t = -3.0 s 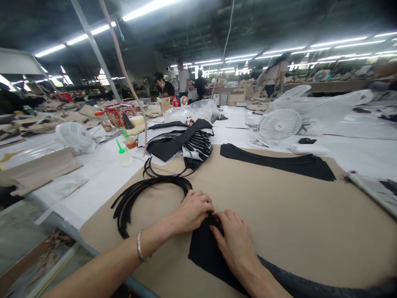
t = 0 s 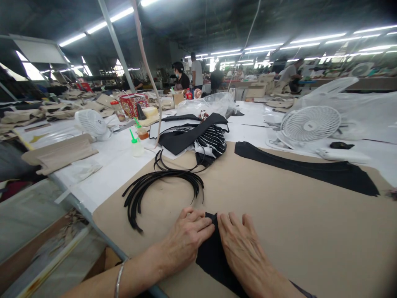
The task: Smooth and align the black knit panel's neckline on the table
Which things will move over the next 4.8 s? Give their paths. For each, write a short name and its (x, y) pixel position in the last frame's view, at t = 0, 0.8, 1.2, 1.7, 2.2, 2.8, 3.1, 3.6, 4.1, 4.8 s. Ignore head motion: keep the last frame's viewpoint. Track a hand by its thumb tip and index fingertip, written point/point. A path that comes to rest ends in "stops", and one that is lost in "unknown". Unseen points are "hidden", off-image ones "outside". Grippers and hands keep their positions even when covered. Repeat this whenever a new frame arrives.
black knit panel with curved neckline: (245, 281) (263, 295) outside outside outside outside outside outside outside outside
left hand: (204, 233)/(217, 230) (207, 237)/(219, 229) (198, 237)/(217, 234) (208, 238)/(215, 236) (215, 251)/(227, 253) (211, 265)/(231, 258) (213, 263)/(229, 263) (225, 250)/(238, 261) (226, 250)/(243, 265) (227, 271)/(245, 263)
right hand: (229, 242)/(215, 224) (228, 230)/(216, 225) (245, 220)/(226, 205) (240, 267)/(236, 252) (235, 256)/(229, 250) (229, 242)/(227, 249) (240, 263)/(233, 253) (248, 268)/(244, 266) (253, 274)/(245, 271) (259, 280)/(250, 279)

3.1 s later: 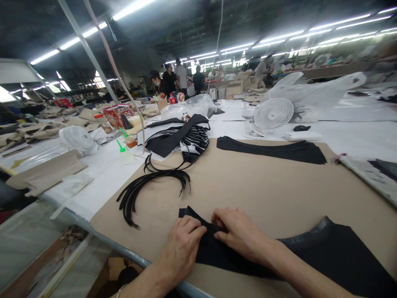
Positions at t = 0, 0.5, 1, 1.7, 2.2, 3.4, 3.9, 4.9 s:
black knit panel with curved neckline: (268, 260) (264, 259) (263, 258) (268, 261) (272, 261) (275, 262) (277, 268) (282, 271)
left hand: (198, 235)/(210, 233) (208, 224)/(218, 231) (208, 225)/(222, 233) (208, 238)/(223, 230) (208, 243)/(225, 234) (222, 251)/(239, 238) (215, 258)/(238, 247) (240, 257)/(258, 242)
right hand: (220, 232)/(214, 226) (226, 234)/(223, 233) (230, 238)/(223, 236) (234, 240)/(227, 241) (243, 242)/(239, 246) (251, 253)/(242, 253) (260, 261)/(251, 241) (278, 260)/(271, 259)

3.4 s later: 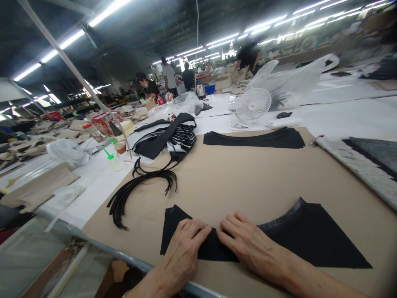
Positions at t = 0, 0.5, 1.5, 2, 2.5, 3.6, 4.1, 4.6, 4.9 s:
black knit panel with curved neckline: (247, 244) (248, 249) (252, 252) (255, 254) (254, 271) (263, 280) stops
left hand: (200, 241)/(216, 227) (194, 248)/(215, 235) (216, 244)/(233, 228) (214, 260)/(231, 237) (210, 250)/(228, 242) (241, 257)/(255, 260) (238, 267)/(263, 256) (242, 267)/(264, 261) (246, 272)/(272, 257)
right hand: (227, 239)/(220, 240) (234, 245)/(226, 229) (249, 242)/(243, 242) (251, 246)/(248, 249) (259, 262)/(254, 253) (273, 270)/(271, 263) (286, 265)/(292, 280) (297, 273)/(296, 275) (302, 274)/(302, 281)

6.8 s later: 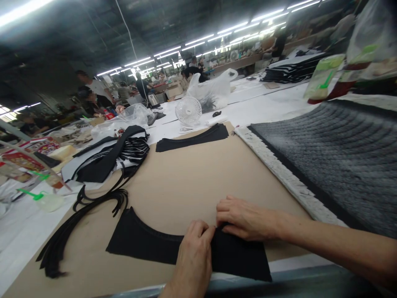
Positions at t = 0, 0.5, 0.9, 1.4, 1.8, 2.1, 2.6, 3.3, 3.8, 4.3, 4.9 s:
black knit panel with curved neckline: (184, 251) (181, 251) (180, 253) (180, 251) (179, 252) (178, 252) (176, 247) (173, 243) (174, 245) (178, 244) (181, 240)
left hand: (205, 238)/(219, 232) (205, 251)/(219, 235) (215, 233)/(228, 222) (220, 242)/(234, 227) (221, 243)/(233, 223) (225, 241)/(235, 221) (226, 238)/(238, 218) (228, 238)/(240, 220) (231, 239)/(241, 221) (240, 216)/(247, 220) (241, 213)/(247, 217)
right hand: (226, 230)/(223, 231) (231, 231)/(227, 230) (235, 230)/(228, 219) (240, 222)/(240, 225) (243, 223)/(245, 227) (247, 219)/(249, 223) (250, 219)/(243, 220) (257, 208)/(244, 208) (259, 221)/(248, 215) (264, 233)/(252, 228) (266, 235)/(254, 229)

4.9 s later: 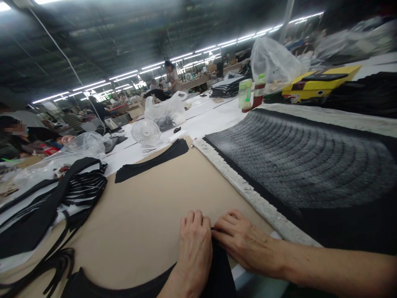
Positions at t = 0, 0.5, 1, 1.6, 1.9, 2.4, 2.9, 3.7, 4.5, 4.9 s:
black knit panel with curved neckline: (136, 291) (135, 294) (139, 296) outside outside outside outside outside outside outside
left hand: (201, 228)/(208, 229) (192, 217)/(197, 222) (201, 258)/(209, 239) (197, 270)/(210, 250) (205, 267)/(211, 250) (208, 267)/(211, 250) (195, 270)/(209, 250) (198, 275)/(207, 243) (197, 265)/(208, 236) (196, 260)/(212, 235)
right hand: (223, 242)/(213, 240) (224, 241)/(211, 237) (220, 232)/(213, 228) (214, 232)/(211, 237) (213, 237)/(216, 239) (205, 232)/(210, 235) (212, 239)/(207, 245) (214, 235)/(212, 245) (226, 244)/(216, 248) (231, 249)/(216, 246)

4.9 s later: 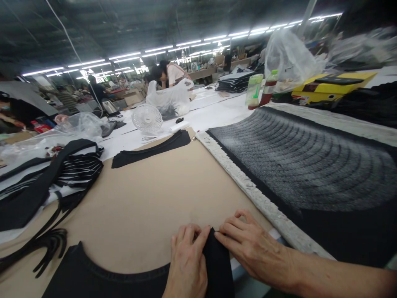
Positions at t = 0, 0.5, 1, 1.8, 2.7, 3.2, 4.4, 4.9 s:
black knit panel with curved neckline: (134, 286) (133, 286) (134, 286) (131, 296) (132, 297) (131, 297) (131, 296) (134, 291)
left hand: (194, 250)/(212, 227) (198, 252)/(212, 228) (201, 249)/(212, 229) (195, 262)/(206, 236) (200, 255)/(206, 233) (199, 260)/(205, 237) (192, 262)/(202, 249) (206, 227)/(212, 232)
right hand: (230, 242)/(215, 238) (231, 244)/(215, 237) (231, 243)/(215, 238) (230, 243)/(215, 241) (235, 239)/(208, 232) (231, 238)/(204, 231) (225, 247)/(209, 244) (230, 250)/(214, 243)

